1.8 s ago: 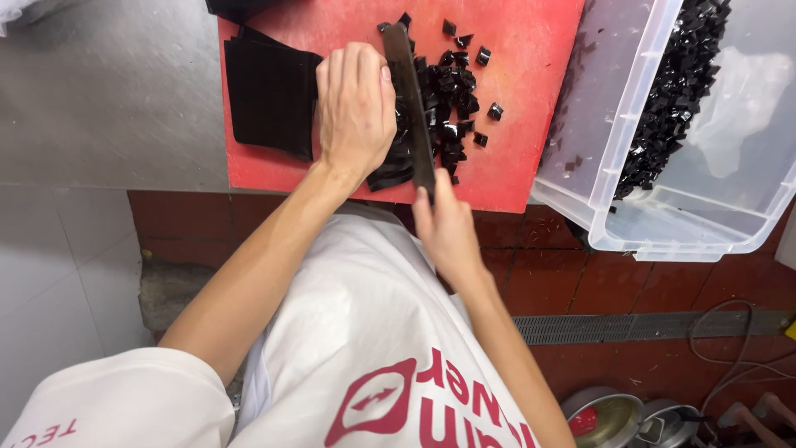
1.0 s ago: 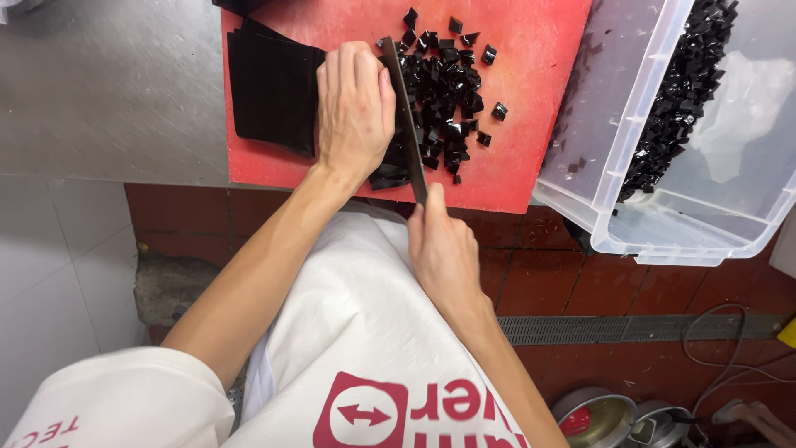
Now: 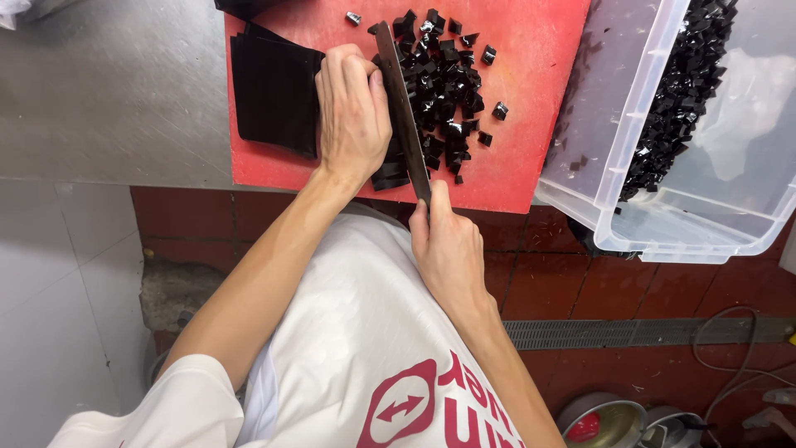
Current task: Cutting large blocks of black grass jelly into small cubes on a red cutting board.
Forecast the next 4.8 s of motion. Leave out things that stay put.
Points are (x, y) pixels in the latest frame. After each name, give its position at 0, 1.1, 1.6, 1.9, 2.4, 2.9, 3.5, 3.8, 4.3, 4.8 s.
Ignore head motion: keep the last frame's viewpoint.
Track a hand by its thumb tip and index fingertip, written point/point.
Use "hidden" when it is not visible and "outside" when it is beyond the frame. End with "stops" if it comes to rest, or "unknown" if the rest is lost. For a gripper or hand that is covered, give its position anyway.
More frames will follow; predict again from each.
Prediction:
long knife with wooden handle: (417, 162) (450, 139) (441, 156) (432, 162) (462, 151) (431, 174) (429, 167) (419, 163) stops
bunch of black grass jelly strips: (388, 149) (386, 145) (375, 111) (395, 111) (391, 107) (390, 101) (389, 106) stops
pile of black grass jelly cubes: (442, 90) (442, 90) (442, 90) (442, 90) (487, 72) (458, 82) stops
left hand: (377, 75)/(372, 71) (405, 109)/(395, 73) (382, 175)/(397, 136) (390, 159)/(395, 48) (401, 142)/(407, 41) (403, 128)/(384, 54) (384, 88)/(371, 65) (381, 88)/(369, 63) (371, 90)/(364, 66) (373, 91)/(365, 74)
right hand: (419, 204)/(431, 203) (449, 176)/(456, 169) (447, 197)/(452, 185) (433, 203)/(439, 199) (462, 191)/(465, 183) (431, 217)/(436, 204) (425, 212)/(430, 193) (419, 202)/(425, 197) stops

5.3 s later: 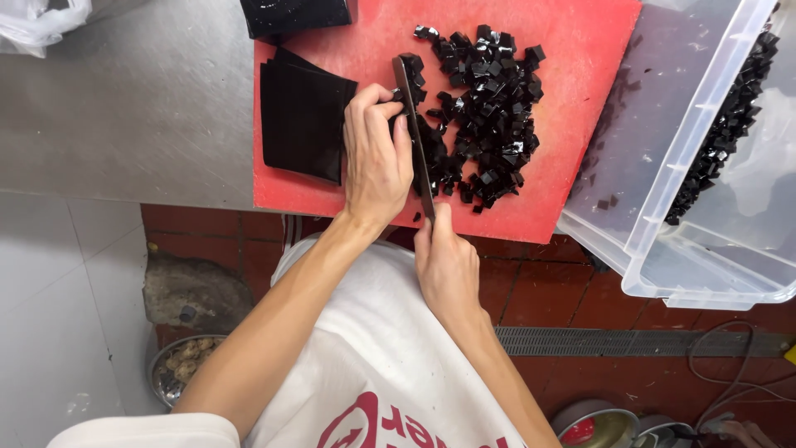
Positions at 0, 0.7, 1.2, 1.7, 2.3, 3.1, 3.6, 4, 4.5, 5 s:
long knife with wooden handle: (423, 184) (427, 191) (429, 179) (436, 184) (426, 198) (433, 190) (439, 190) (438, 191) (440, 192) (429, 191)
bunch of black grass jelly strips: (407, 137) (406, 142) (406, 147) (399, 145) (395, 153) (399, 152) (403, 143) (400, 146) stops
left hand: (404, 119)/(396, 104) (399, 121)/(395, 108) (395, 134)/(394, 101) (396, 147)/(390, 133) (394, 138)/(393, 124) (384, 117)/(378, 78) (369, 118)/(373, 110) (416, 178)/(398, 118) (404, 174)/(398, 143) (399, 165)/(398, 145)
right hand: (428, 227)/(437, 224) (431, 232)/(438, 226) (433, 219)/(434, 208) (438, 227)/(443, 208) (433, 240)/(438, 236) (439, 226)/(442, 214) (438, 221)/(439, 209) (439, 220)/(438, 210) (444, 229)/(448, 214) (432, 223)/(436, 216)

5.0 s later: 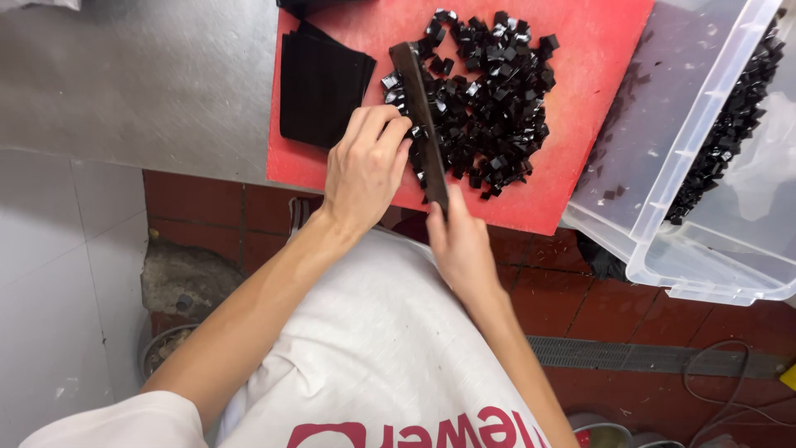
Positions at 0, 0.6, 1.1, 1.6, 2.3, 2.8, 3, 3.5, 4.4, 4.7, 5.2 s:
long knife with wooden handle: (434, 172) (456, 164) (454, 169) (454, 169) (444, 173) (439, 176) (445, 179) (440, 183) (472, 165) (446, 172) (445, 171)
bunch of black grass jelly strips: (403, 122) (420, 106) (418, 108) (417, 102) (406, 96) (402, 100) (403, 101) (401, 103) (428, 94) (415, 98) (411, 102)
left hand: (406, 142)/(407, 121) (418, 128)/(415, 80) (413, 95)/(415, 89) (407, 97)/(411, 91) (397, 91)/(400, 80) (395, 88)/(403, 79) (395, 90)/(401, 81) (395, 90)/(398, 83) (418, 109)/(414, 96) (401, 106)/(402, 105) (390, 105)/(400, 96)
right hand: (436, 204)/(440, 197) (458, 198)/(460, 190) (454, 207)/(457, 193) (452, 208)/(460, 190) (446, 211)/(452, 195) (445, 215)/(452, 211) (447, 213)/(453, 204) (444, 218)/(450, 214) (467, 201)/(470, 189) (450, 208)/(456, 194) (449, 207)/(456, 194)

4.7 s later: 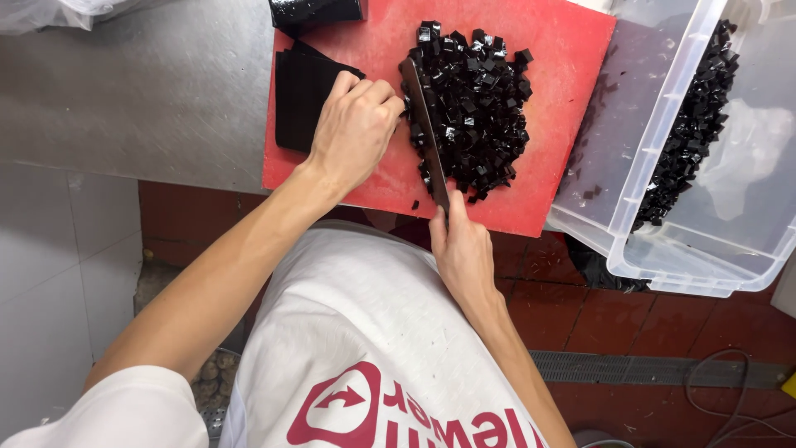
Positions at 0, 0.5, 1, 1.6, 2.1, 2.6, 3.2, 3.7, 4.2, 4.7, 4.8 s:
long knife with wooden handle: (437, 177) (436, 176) (434, 180) (430, 181) (460, 158) (471, 154) (466, 165) (464, 176) (477, 172) (501, 197) (500, 195)
pile of black grass jelly cubes: (473, 112) (473, 112) (473, 112) (473, 112) (473, 112) (473, 112) (473, 112) (473, 112) (473, 112) (498, 110) (492, 111)
left hand: (392, 115)/(393, 115) (382, 115)/(391, 107) (382, 113)/(389, 109) (384, 114)/(389, 109) (442, 127)/(444, 83) (477, 136)/(482, 118) (441, 105)/(464, 71) (460, 66)/(467, 45) (442, 63)/(457, 40) (494, 107)/(500, 89) (502, 130)/(505, 104)
right hand: (441, 211)/(447, 198) (440, 209)/(446, 197) (442, 215)/(447, 202) (437, 216)/(444, 202) (455, 193)/(457, 188) (457, 179)/(449, 167) (464, 189)/(453, 168) (461, 197)/(446, 189) (480, 206)/(474, 195) (489, 226)/(518, 189) (493, 221)/(523, 189)

